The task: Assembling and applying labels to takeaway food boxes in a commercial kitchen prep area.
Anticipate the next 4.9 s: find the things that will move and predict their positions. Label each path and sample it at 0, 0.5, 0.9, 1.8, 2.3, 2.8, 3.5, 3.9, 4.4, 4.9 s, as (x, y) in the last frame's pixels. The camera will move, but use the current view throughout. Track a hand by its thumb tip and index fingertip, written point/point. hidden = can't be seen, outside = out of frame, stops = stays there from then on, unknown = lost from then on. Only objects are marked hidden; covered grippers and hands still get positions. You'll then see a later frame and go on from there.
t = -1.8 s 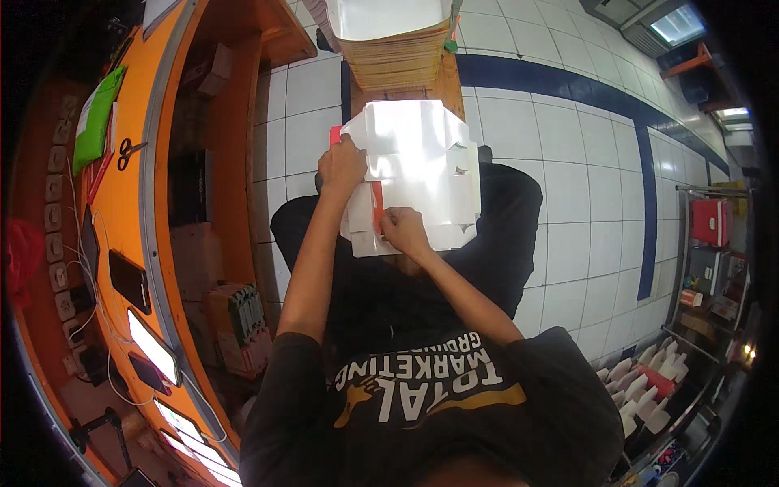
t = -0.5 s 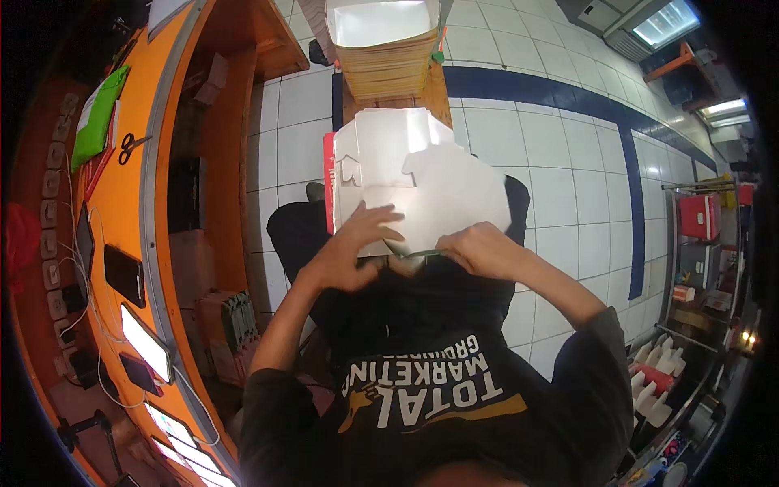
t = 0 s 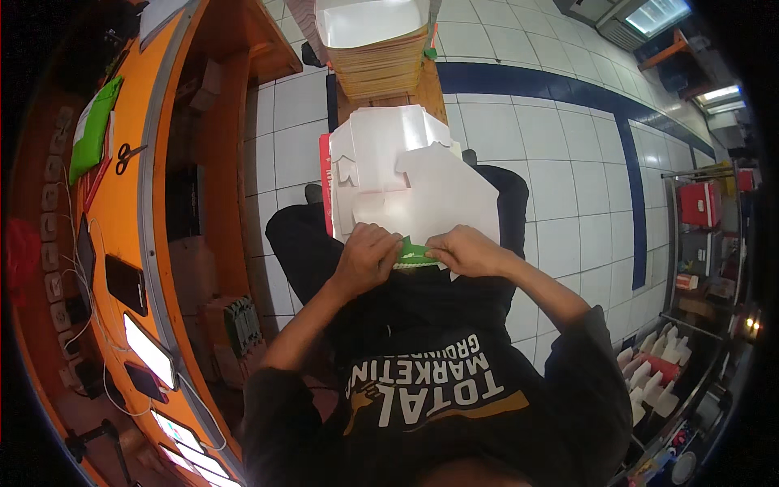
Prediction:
white takeaway box with green and orange print: (424, 213) (428, 212) (422, 208) outside outside outside outside outside (371, 4) (373, 20)
white takeaway box with green and orange print: (380, 152) (380, 152) (380, 152) (380, 152) (380, 152) (380, 152) (380, 152) (380, 152) (380, 152) (394, 174)
left hand: (400, 249)/(396, 243) (394, 251)/(386, 252) (409, 251)/(402, 255) (390, 36)/(409, 14) (375, 42)/(381, 37) (372, 40)/(381, 35) (377, 40)/(378, 38) outside/(298, 8) (311, 8)/(304, 10) (305, 35)/(288, 45)
right hand: (430, 255)/(438, 257) (439, 256)/(443, 250) (436, 252)/(444, 248) (415, 9)/(429, 4) (418, 26)/(418, 21) outside/(419, 2) outside outside outside (336, 211)/(365, 195)

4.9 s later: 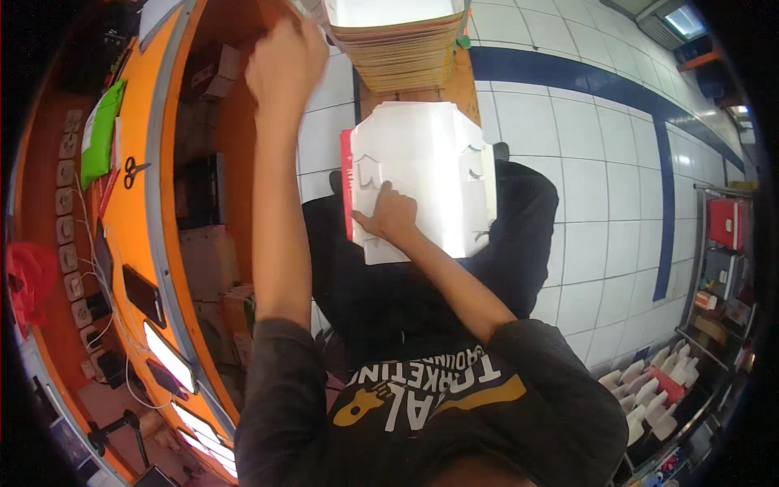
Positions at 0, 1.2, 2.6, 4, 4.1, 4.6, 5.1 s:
white takeaway box with green and orange print: (419, 180) (417, 179) (425, 203) (441, 267) (440, 266) (438, 253) (443, 243)
left hand: (315, 29)/(297, 39) (388, 227)/(386, 231) (377, 203)/(370, 184) (409, 299)/(413, 296) (407, 300)/(408, 299) (424, 299)/(417, 303) (421, 278)/(415, 279)
right hand: (357, 212)/(388, 196) (395, 216)/(394, 213) (398, 246)/(397, 227) (430, 311)/(435, 308) (442, 317)/(446, 308) (448, 298)/(456, 291) (470, 273)/(476, 263)

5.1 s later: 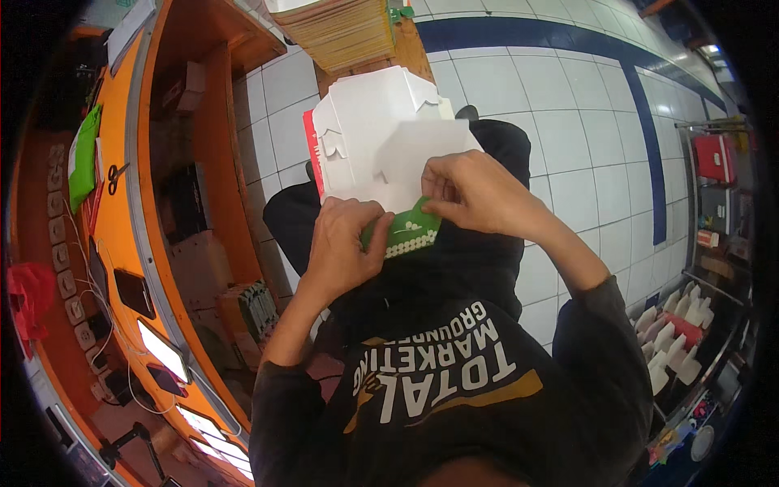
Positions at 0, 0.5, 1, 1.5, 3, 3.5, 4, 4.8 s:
white takeaway box with green and orange print: (408, 189) (406, 175) (379, 142) outside hidden hidden hidden hidden
left hand: (386, 220)/(380, 222) (389, 206)/(382, 210) (370, 175)/(360, 181) outside outside/(302, 1) outside stops
right hand: (436, 207)/(440, 196) (421, 189)/(426, 178) (407, 210)/(383, 162) outside (397, 3)/(403, 5) (393, 70)/(390, 58) (393, 67)/(387, 49) (390, 66)/(382, 42)

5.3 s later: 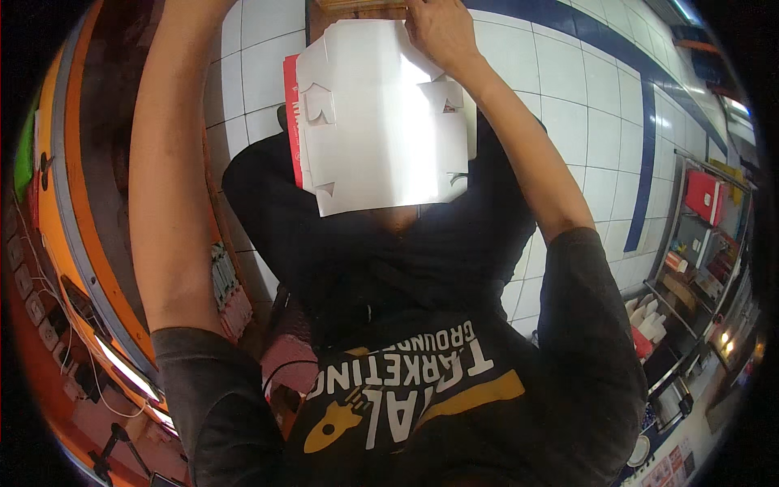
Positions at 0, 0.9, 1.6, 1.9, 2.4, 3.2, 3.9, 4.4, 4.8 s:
right hand: (418, 6)/outside (417, 4)/outside outside outside outside outside outside outside outside

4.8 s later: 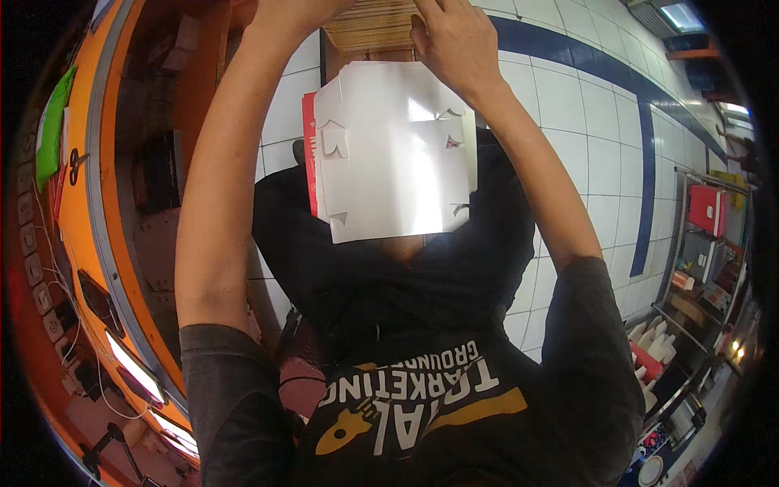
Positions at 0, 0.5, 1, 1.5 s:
right hand: (426, 18)/outside (430, 11)/outside outside outside

